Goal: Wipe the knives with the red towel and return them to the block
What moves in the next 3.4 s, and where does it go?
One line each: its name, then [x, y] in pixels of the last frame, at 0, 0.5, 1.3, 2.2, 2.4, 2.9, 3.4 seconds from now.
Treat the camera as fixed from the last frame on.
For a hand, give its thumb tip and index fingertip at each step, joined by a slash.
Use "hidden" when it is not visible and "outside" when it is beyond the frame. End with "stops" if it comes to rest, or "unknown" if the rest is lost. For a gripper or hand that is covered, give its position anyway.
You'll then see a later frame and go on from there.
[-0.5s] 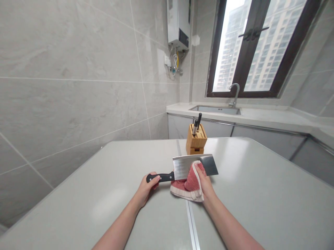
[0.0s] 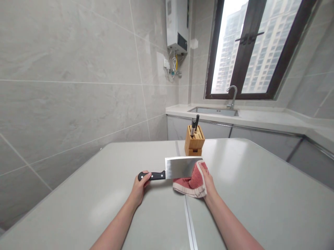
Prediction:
steel cleaver with black handle: [175, 169] [159, 167] [209, 110] [222, 107] [221, 109] [215, 116] [213, 122]
left hand: [151, 173]/[150, 176] [132, 163]/[131, 165] [206, 90]/[197, 101] [231, 92]/[217, 98] [229, 98]/[217, 103] [220, 115]/[211, 117] [218, 122]/[208, 124]

